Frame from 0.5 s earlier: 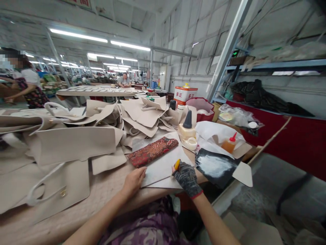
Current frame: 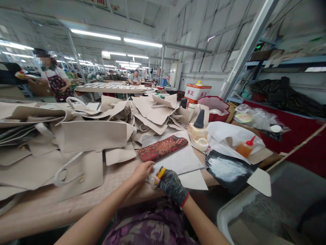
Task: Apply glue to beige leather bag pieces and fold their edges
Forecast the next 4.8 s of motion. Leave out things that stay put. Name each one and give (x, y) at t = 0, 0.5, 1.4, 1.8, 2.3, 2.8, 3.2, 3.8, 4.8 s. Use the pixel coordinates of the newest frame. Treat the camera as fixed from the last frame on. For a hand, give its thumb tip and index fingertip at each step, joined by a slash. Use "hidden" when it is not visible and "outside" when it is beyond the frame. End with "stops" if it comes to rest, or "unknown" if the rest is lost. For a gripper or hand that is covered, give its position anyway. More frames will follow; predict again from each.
yellow-handled glue brush: (159, 176) (177, 171) (225, 160) (235, 168) (182, 165) (185, 167) hidden hidden (242, 165)
red patterned fabric piece with white backing: (173, 163) (173, 163) (166, 159) (165, 152) (165, 157) (165, 144) (163, 148) stops
left hand: (153, 166)/(155, 167) (152, 174)/(153, 178) (151, 154)/(151, 155) (148, 149)/(147, 149) (150, 149)/(150, 147) (151, 154)/(153, 150) (155, 171)/(157, 170) (154, 170)/(156, 168) (155, 170)/(157, 167)
right hand: (156, 175)/(157, 175) (181, 166)/(180, 166) (218, 157)/(217, 158) (232, 165)/(233, 169) (184, 161)/(185, 163) (184, 165)/(185, 164) unknown

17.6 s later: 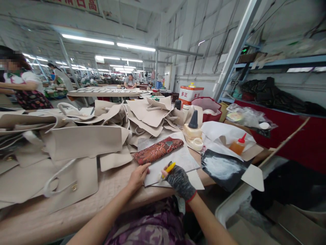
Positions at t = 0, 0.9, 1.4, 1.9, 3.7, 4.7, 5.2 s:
yellow-handled glue brush: (168, 170) (169, 173) (192, 162) (214, 159) hidden hidden hidden
red patterned fabric piece with white backing: (169, 164) (169, 164) (169, 164) (171, 165) hidden (160, 150) (160, 150)
left hand: (148, 168)/(151, 165) (150, 179)/(151, 178) (148, 177)/(149, 181) (147, 160)/(149, 162) unknown
right hand: (164, 170)/(166, 170) (171, 169)/(170, 169) (188, 162)/(188, 163) (210, 155)/(210, 160) unknown

